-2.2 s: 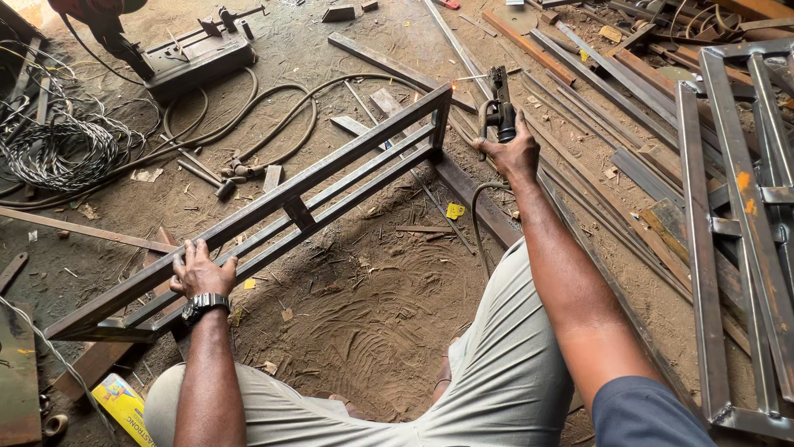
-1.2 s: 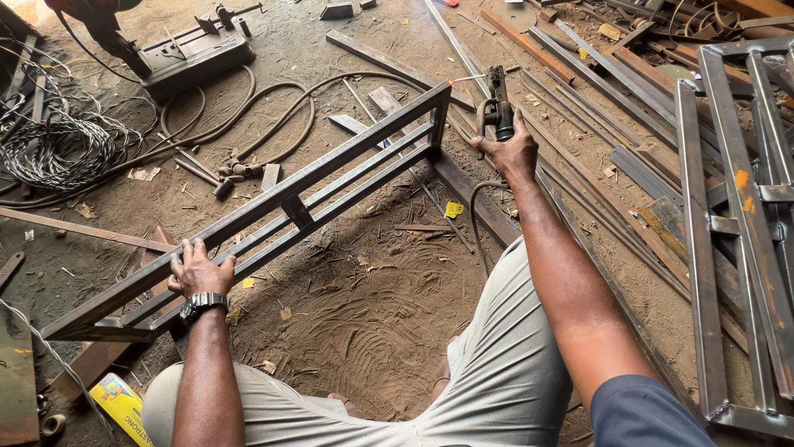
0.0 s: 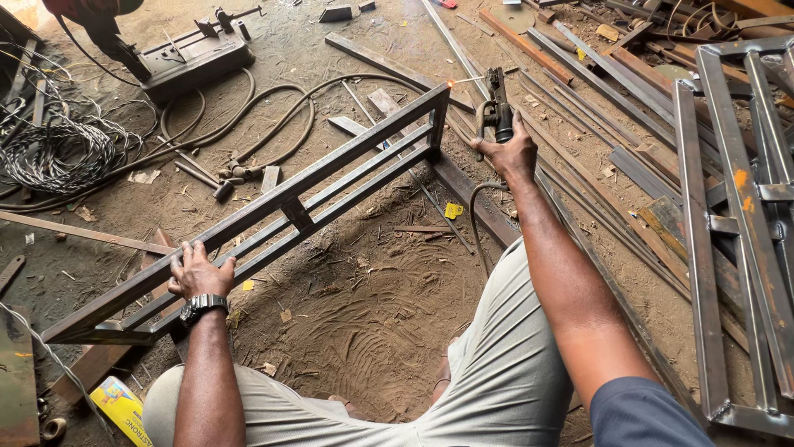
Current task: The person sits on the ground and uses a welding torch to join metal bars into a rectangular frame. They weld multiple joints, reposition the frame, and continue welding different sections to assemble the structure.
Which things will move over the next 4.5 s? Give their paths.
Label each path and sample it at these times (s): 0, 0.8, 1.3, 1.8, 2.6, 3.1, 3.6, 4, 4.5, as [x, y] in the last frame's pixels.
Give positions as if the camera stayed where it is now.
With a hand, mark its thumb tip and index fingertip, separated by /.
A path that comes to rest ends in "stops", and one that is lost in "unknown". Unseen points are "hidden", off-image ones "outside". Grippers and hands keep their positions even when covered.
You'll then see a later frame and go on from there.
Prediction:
welding electrode holder: [500, 106] [517, 93] [467, 181] [437, 176] [433, 174] stops
right hand: [471, 139]/[524, 110] [482, 130]/[516, 120] [489, 210]/[495, 186] [445, 206]/[462, 185] [441, 205]/[457, 184] [439, 197]/[456, 185] [444, 203]/[457, 188] [432, 201]/[456, 188] [427, 201]/[453, 188]

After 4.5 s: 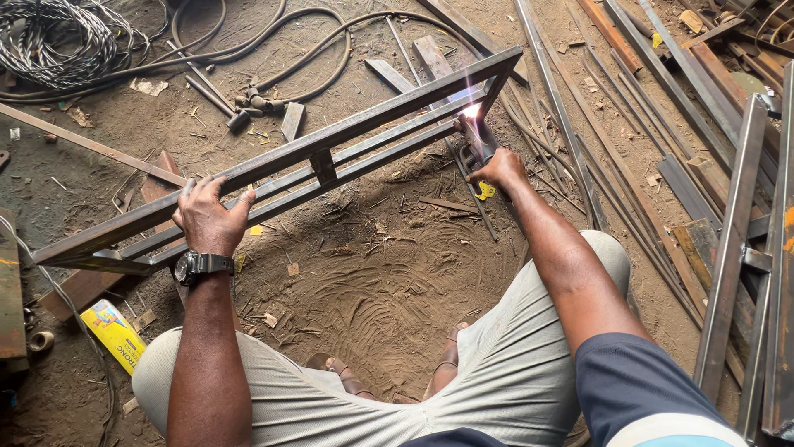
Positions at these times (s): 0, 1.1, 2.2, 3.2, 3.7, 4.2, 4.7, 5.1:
welding electrode holder: [478, 144] [478, 145] [283, 124] [51, 240] stops
rectangular steel tube frame: [323, 166] [323, 167] [284, 242] [114, 370] stops
left hand: [253, 196]/[225, 181] [250, 197]/[222, 181] [171, 218]/[153, 221] [85, 250]/[106, 258] [109, 247]/[112, 262] [116, 239]/[113, 263] [107, 247]/[108, 261] [106, 251]/[109, 260]
right hand: [464, 178]/[493, 169] [464, 181]/[494, 171] [306, 153]/[294, 128] [111, 259]/[53, 208] [118, 250]/[55, 215] [100, 258]/[54, 221] [110, 253]/[50, 213] [111, 251]/[52, 217]

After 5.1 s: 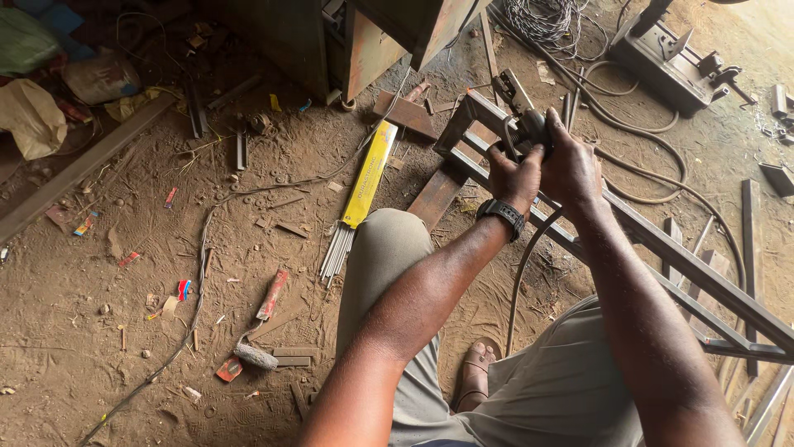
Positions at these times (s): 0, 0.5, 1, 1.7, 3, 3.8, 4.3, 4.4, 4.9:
welding electrode holder: [525, 115] [526, 115] [531, 111] [539, 104] [547, 101] [553, 98] [577, 105] [561, 143] [492, 229]
left hand: [540, 149]/[508, 146] [541, 145]/[495, 145] [546, 144]/[509, 142] [554, 139]/[508, 138] [565, 133]/[532, 129] [571, 133]/[522, 135] [596, 155]/[564, 147] [578, 161]/[548, 152] [486, 50]/[482, 54]
right hand: [535, 150]/[551, 108] [535, 151]/[553, 107] [540, 148]/[559, 103] [548, 139]/[567, 95] [553, 136]/[577, 90] [563, 134]/[582, 87] [561, 157]/[579, 122] [546, 181]/[548, 169] [471, 224]/[483, 230]

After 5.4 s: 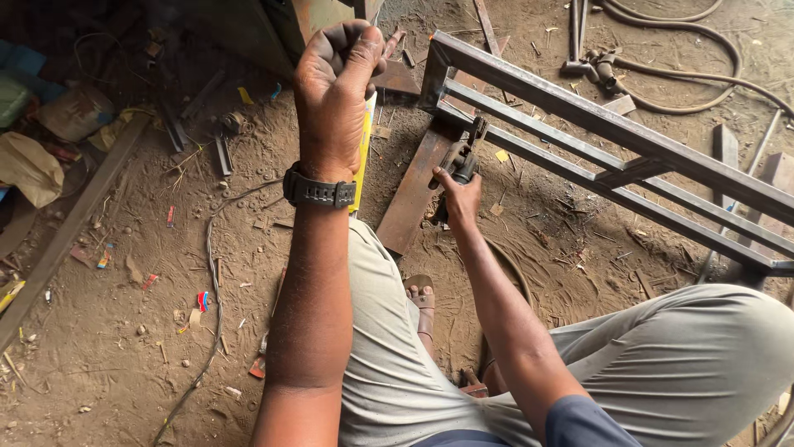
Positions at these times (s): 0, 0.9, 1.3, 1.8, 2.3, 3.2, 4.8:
welding electrode holder: [463, 164] [465, 159] [464, 160] [466, 158] [467, 157] [471, 176] outside
left hand: [371, 36]/[373, 35] [385, 36]/[387, 31] [385, 37]/[387, 32] [386, 39]/[387, 33] [384, 37]/[385, 32] [390, 35]/[392, 32] unknown
right hand: [435, 169]/[460, 173] [437, 168]/[461, 168] [441, 167]/[462, 168] [442, 169]/[462, 168] [444, 169]/[460, 169] [447, 184]/[457, 185] outside

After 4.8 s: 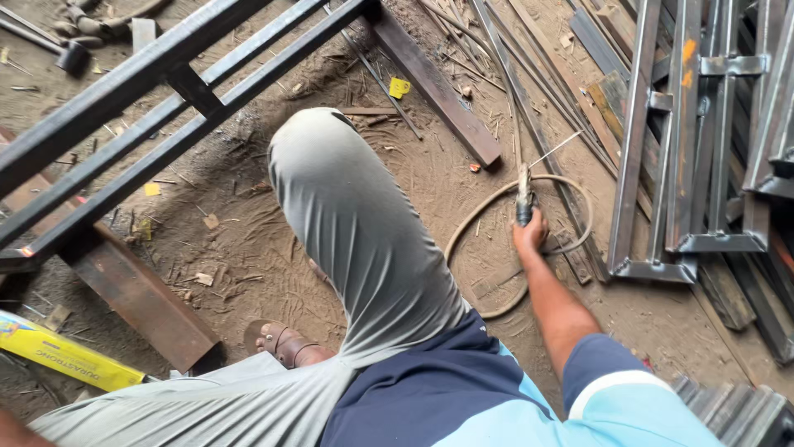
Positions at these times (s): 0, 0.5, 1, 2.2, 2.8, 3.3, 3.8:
welding electrode holder: [524, 202] [517, 230] stops
rectangular steel tube frame: [193, 89] [193, 88] [202, 90] [253, 172] [280, 43] outside outside
right hand: [513, 219]/[534, 198] [455, 136]/[485, 99] [300, 32]/outside [336, 141]/[334, 139] [467, 76]/[459, 67] unknown

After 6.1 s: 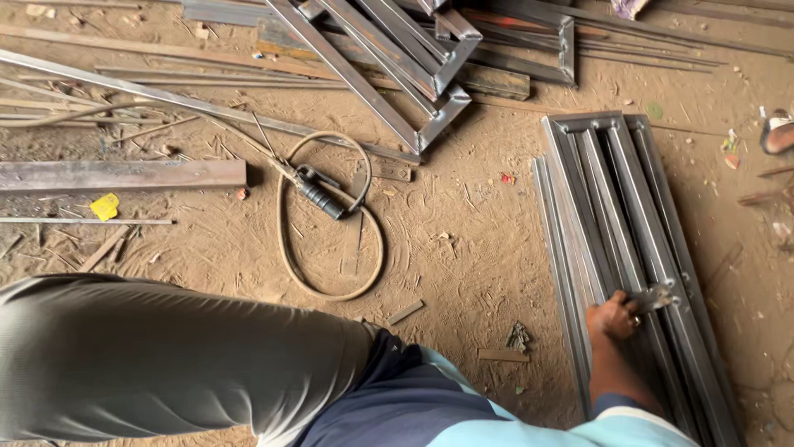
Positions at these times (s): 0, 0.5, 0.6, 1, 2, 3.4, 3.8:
rectangular steel tube frame: [648, 298] hidden hidden hidden outside outside outside

